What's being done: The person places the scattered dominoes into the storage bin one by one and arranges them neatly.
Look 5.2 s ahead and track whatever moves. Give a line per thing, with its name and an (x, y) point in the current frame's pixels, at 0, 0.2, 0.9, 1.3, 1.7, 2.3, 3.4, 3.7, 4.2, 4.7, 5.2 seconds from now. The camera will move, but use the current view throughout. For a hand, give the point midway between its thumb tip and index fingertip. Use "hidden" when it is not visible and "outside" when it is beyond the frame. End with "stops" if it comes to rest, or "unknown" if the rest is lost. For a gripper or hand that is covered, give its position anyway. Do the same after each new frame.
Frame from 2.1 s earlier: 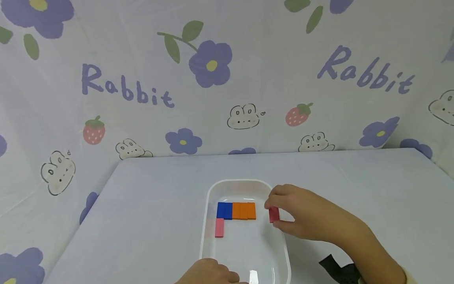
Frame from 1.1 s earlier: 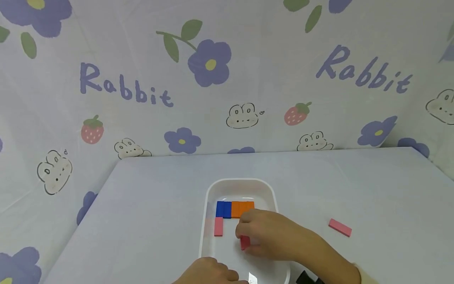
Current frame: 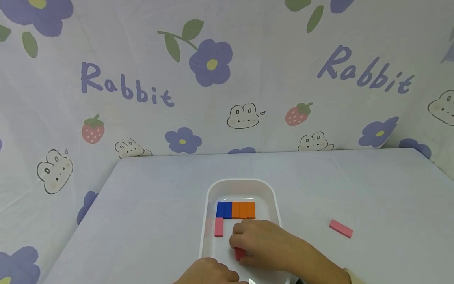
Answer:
pink domino: (240, 252) (240, 252) (239, 245) (236, 244) (232, 236) (229, 229) stops
right hand: (240, 246) (241, 246) (245, 264) (244, 264) (240, 262) (242, 258) (239, 254) (239, 252) (251, 228) (286, 214) (301, 210)

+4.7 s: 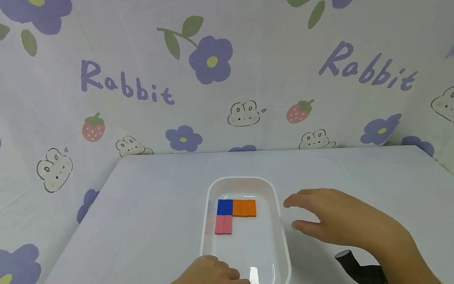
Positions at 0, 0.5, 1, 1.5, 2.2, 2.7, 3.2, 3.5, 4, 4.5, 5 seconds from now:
pink domino: (342, 227) (342, 227) (344, 228) (338, 223) (313, 211) (306, 206) (296, 198) (285, 201) (267, 217) (255, 232) (251, 241)
left hand: outside (241, 281) (241, 281) (243, 283) (241, 282) (240, 281) (240, 279) (244, 283) outside outside (239, 277)
right hand: (287, 212) (302, 208) (328, 214) (329, 209) (305, 209) (299, 205) (292, 198) (282, 201) (267, 216) (256, 230) (254, 235)

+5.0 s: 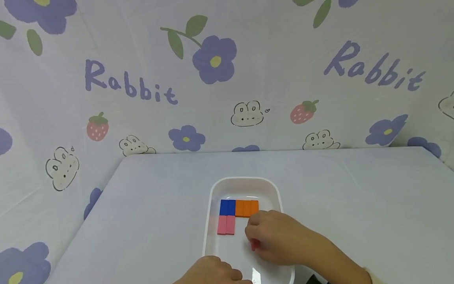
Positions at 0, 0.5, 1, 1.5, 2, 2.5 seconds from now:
pink domino: (255, 243) (254, 244) (253, 238) (249, 231) (243, 227) (239, 225)
right hand: (257, 236) (255, 237) (262, 261) (254, 257) (254, 254) (250, 251)

